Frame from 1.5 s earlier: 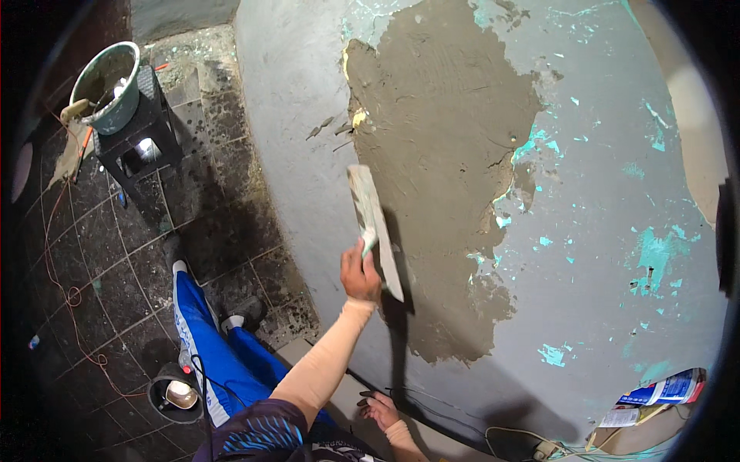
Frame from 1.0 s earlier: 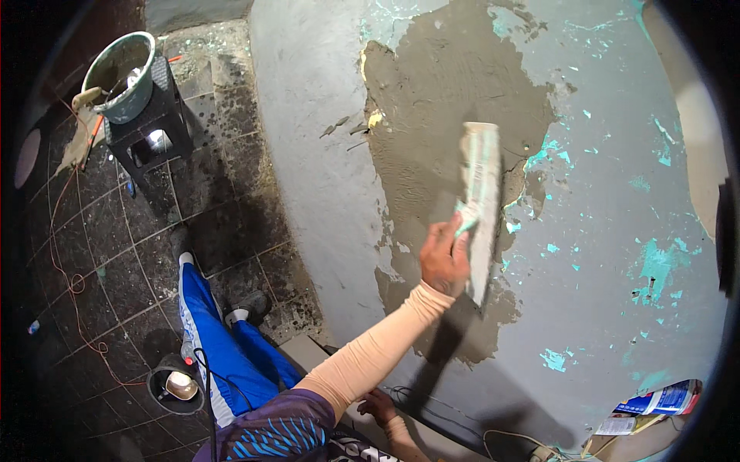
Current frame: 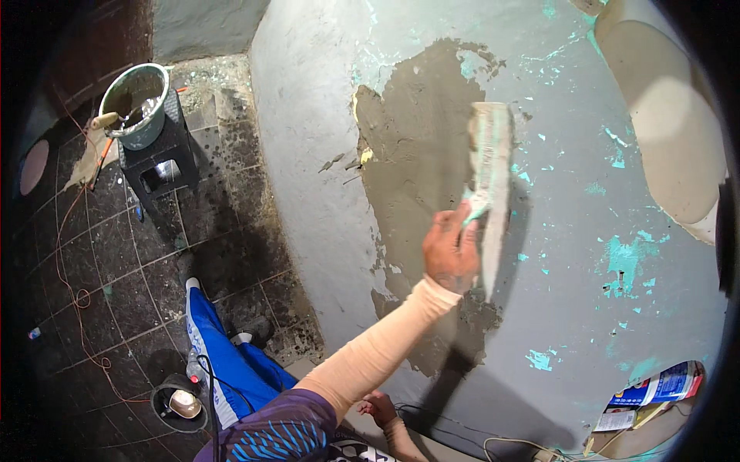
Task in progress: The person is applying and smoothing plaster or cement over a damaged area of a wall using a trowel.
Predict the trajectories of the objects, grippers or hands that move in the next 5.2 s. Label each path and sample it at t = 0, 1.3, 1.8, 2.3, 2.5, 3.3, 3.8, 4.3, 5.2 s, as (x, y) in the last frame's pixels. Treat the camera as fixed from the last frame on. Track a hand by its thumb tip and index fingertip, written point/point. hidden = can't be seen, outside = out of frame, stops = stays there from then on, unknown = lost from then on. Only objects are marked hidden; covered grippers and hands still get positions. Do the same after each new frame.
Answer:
long rectangular plastering float with green handle: (489, 194) (334, 176) (246, 141) (80, 104) (59, 135) (307, 192) (350, 182) (304, 169) (59, 143)
left hand: (466, 222)/(462, 202) (321, 182)/(318, 179) (234, 150)/(243, 141) (68, 119)/(81, 108) (53, 144)/(64, 134) (297, 194)/(301, 191) (338, 186)/(339, 182) (293, 176)/(301, 170) (50, 156)/(57, 147)
right hand: (368, 396)/(362, 394) (352, 400)/(343, 397) (320, 362)/(316, 359) (215, 248)/(214, 250) (187, 218)/(185, 222) (308, 379)/(307, 380) (341, 375)/(339, 374) (329, 370)/(326, 370) (111, 126)/(128, 127)

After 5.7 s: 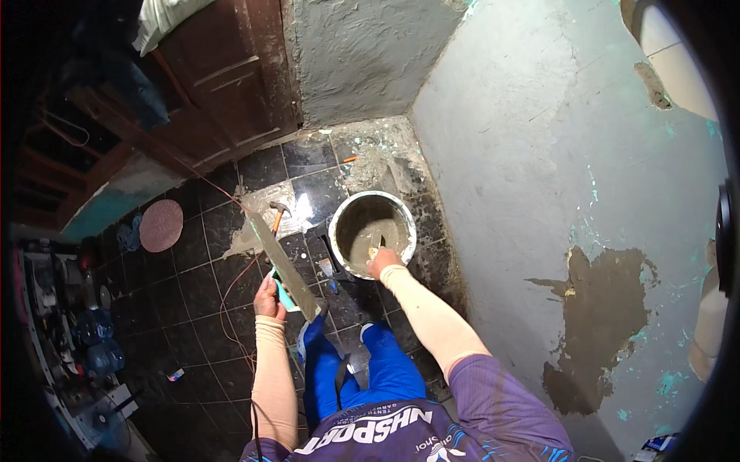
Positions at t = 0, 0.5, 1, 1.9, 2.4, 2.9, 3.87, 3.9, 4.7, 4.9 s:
long rectangular plastering float with green handle: (282, 263) (282, 251) (284, 254) (334, 239) (389, 245) (381, 250) (347, 244) (345, 244) (332, 245) (344, 247)
small trowel with wooden handle: (376, 246) (360, 250) (361, 255) (395, 269) (427, 269) (420, 265) (393, 271) (391, 272) (374, 258) (379, 264)
left hand: (271, 276)/(276, 267) (268, 262)/(273, 253) (268, 262)/(275, 255) (317, 251)/(329, 240) (372, 252)/(387, 238) (368, 246)/(383, 247) (324, 239)/(338, 238) (323, 238)/(337, 238) (309, 243)/(324, 244) (319, 243)/(335, 244)
right hand: (372, 262)/(381, 258) (357, 270)/(367, 269) (359, 274)/(369, 275) (406, 317)/(410, 310) (435, 325)/(447, 312) (424, 318)/(439, 298) (402, 319)/(406, 301) (402, 320)/(407, 303) (381, 285)/(386, 276) (382, 281)/(387, 276)

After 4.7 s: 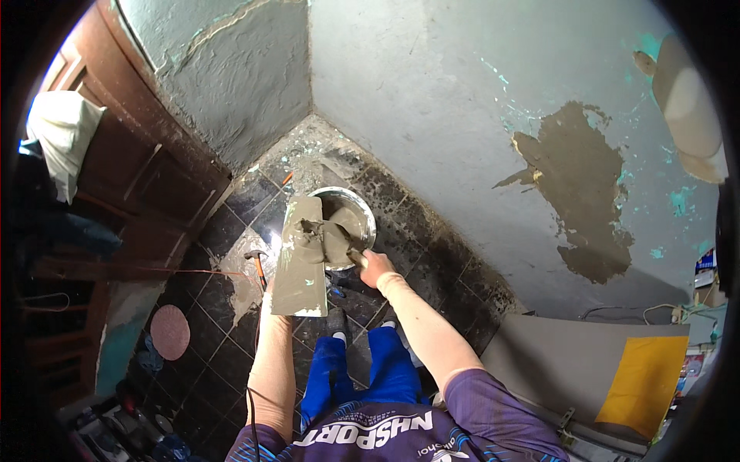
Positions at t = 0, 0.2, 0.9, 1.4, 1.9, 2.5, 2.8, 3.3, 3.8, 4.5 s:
long rectangular plastering float with green handle: (301, 258) (311, 253) (457, 225) (508, 201) (516, 194) (527, 180) (536, 185) (510, 188) (520, 188) (542, 154)
left hand: (282, 267)/(294, 261) (289, 262)/(302, 256) (447, 236)/(454, 228) (510, 207)/(511, 201) (514, 203)/(512, 198) (525, 196)/(522, 192) (530, 196)/(528, 191) (505, 198)/(504, 192) (514, 198)/(513, 194) (536, 166)/(536, 161)
right hand: (364, 267)/(365, 257) (364, 263)/(366, 257) (507, 296)/(503, 295) (546, 314)/(544, 311) (552, 310)/(548, 309) (554, 308)/(547, 306) (557, 305)/(552, 302) (555, 304)/(549, 301) (556, 305)/(550, 302) (552, 293)/(544, 289)

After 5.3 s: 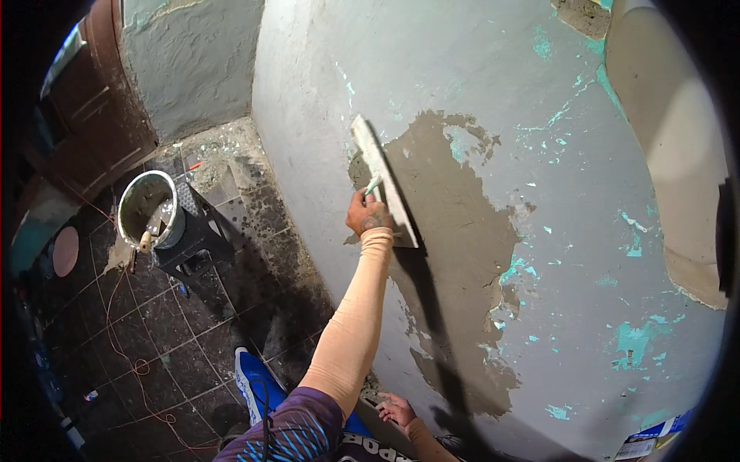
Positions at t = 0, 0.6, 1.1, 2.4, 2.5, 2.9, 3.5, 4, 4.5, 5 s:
long rectangular plastering float with green handle: (384, 182) (341, 206) (392, 206) (437, 276) (426, 279) (456, 288) (497, 319) (512, 304) (477, 283) (467, 291)
left hand: (367, 197)/(366, 191) (326, 216)/(328, 212) (377, 229)/(376, 219) (418, 300)/(423, 286) (408, 302)/(412, 289) (441, 314)/(440, 302) (469, 343)/(473, 334) (497, 330)/(493, 326) (464, 299)/(460, 303) (456, 311)/(455, 309)
right hand: (384, 403)/(379, 396) (381, 406)/(377, 399) (384, 408)/(379, 401) (396, 407)/(390, 395) (392, 411)/(386, 399) (399, 418)/(394, 409) (419, 422)/(412, 413) (424, 428)/(417, 420) stops

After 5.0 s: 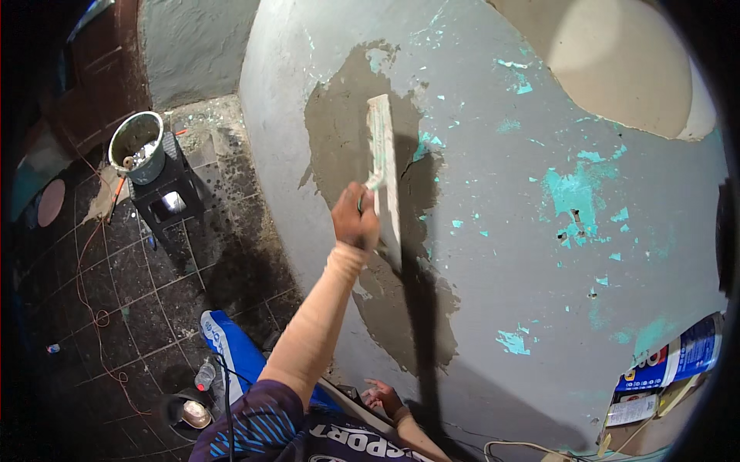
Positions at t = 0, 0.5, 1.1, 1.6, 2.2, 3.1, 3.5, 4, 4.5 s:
long rectangular plastering float with green handle: (384, 179) (450, 193) (470, 203) (484, 196) (474, 194) (401, 155) (378, 167) (396, 180) (362, 181)
left hand: (374, 199)/(374, 199) (413, 240)/(413, 235) (427, 246)/(427, 237) (440, 235)/(438, 230) (425, 234)/(424, 226) (392, 177)/(386, 175) (377, 197)/(373, 197) (383, 214)/(380, 211) (353, 192)/(350, 195)

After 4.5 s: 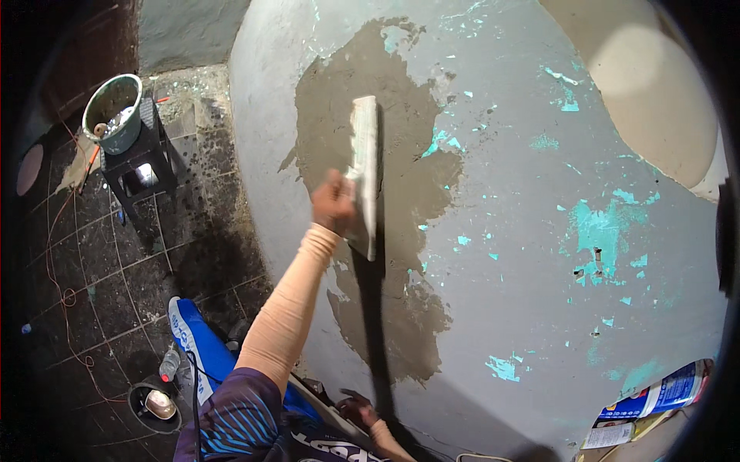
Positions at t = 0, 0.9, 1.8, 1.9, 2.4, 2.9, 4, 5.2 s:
long rectangular plastering float with green handle: (364, 176) (460, 217) (363, 186) (339, 198) (487, 243) (466, 231) (89, 198) (62, 158)
small trowel with wooden handle: (110, 126) (110, 126) (110, 126) (110, 126) (110, 126) (110, 126) (110, 126) (116, 84)
left hand: (352, 187)/(349, 190) (436, 251)/(429, 249) (353, 217)/(348, 214) (340, 210)/(335, 213) (438, 281)/(431, 273) (428, 273)/(422, 268) (78, 210)/(83, 211) (52, 165)/(61, 163)
right hand: (349, 401)/(342, 393) (347, 411)/(339, 403) (349, 402)/(342, 393) (345, 404)/(339, 393) (338, 395)/(332, 385) (346, 404)/(339, 397) (282, 340)/(280, 332) (130, 125)/(134, 122)

